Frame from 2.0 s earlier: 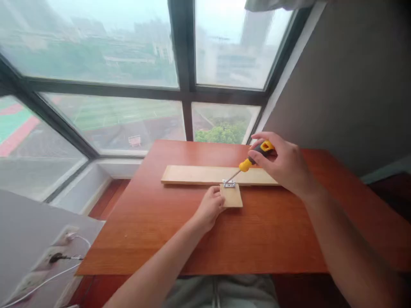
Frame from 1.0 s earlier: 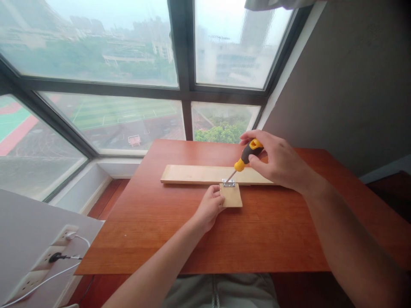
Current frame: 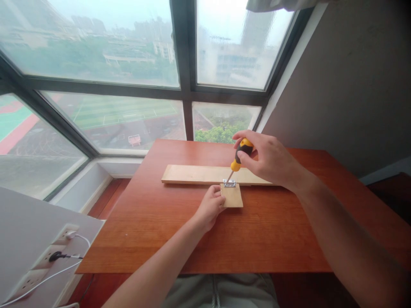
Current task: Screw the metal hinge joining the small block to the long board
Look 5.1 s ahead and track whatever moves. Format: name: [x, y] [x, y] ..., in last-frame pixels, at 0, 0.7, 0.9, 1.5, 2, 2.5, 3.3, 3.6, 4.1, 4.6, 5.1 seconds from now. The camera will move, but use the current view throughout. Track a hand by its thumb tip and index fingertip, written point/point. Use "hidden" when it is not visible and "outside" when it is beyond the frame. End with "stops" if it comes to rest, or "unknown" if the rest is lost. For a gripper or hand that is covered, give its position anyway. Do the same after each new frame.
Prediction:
right hand: [239, 153]/[233, 141] [236, 152]/[240, 145] [243, 155]/[239, 149] [243, 158]/[235, 147] [241, 155]/[236, 145] [240, 155]/[237, 143] [242, 159]/[235, 148] stops

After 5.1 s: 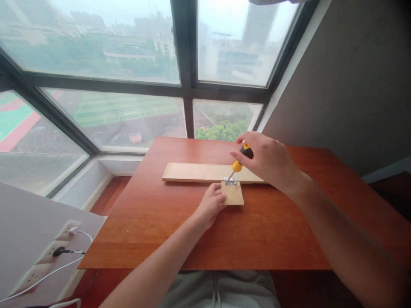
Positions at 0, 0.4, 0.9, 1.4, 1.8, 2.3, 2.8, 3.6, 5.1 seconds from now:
yellow and black screwdriver: [238, 163] [238, 163] [239, 165] [240, 163] [239, 164] [239, 163] [239, 162] [237, 167] [258, 161]
right hand: [236, 152]/[238, 145] [239, 158]/[233, 145] [237, 156]/[236, 148] [237, 156]/[239, 145] [242, 160]/[232, 148] [243, 156]/[239, 148] [242, 155]/[234, 146] [230, 158]/[233, 140] [258, 150]/[259, 138]

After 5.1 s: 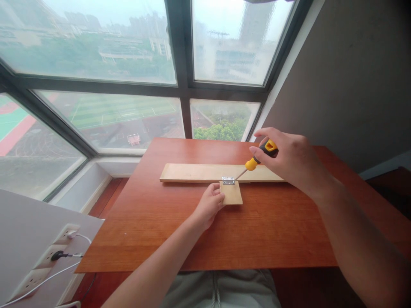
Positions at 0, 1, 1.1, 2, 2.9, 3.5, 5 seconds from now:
yellow and black screwdriver: [255, 160] [248, 163] [246, 162] [248, 160] [248, 164] stops
right hand: [254, 149]/[255, 137] [254, 158]/[244, 147] [250, 157]/[243, 144] [250, 149]/[244, 130] [247, 153]/[245, 138] [255, 152]/[249, 141] [248, 154]/[245, 139]

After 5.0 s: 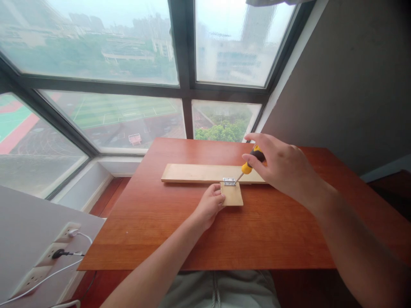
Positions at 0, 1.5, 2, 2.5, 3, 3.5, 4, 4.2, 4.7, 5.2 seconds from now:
right hand: [249, 155]/[246, 140] [252, 155]/[250, 145] [255, 159]/[251, 146] [254, 158]/[245, 144] [254, 158]/[248, 150] [251, 159]/[245, 145] stops

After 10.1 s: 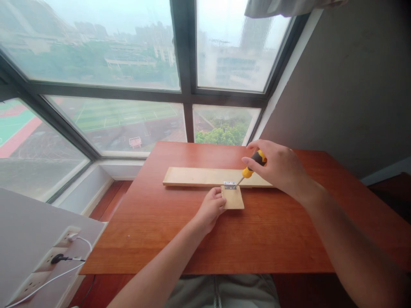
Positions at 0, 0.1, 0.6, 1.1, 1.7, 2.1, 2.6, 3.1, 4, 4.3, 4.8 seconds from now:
right hand: [247, 159]/[247, 150] [248, 159]/[248, 149] [248, 159]/[248, 145] [248, 163]/[243, 147] [250, 164]/[241, 148] [249, 162]/[243, 150] [249, 162]/[241, 150] [251, 159]/[245, 147] [246, 156]/[250, 149] [255, 164]/[245, 148] [250, 157]/[246, 142]

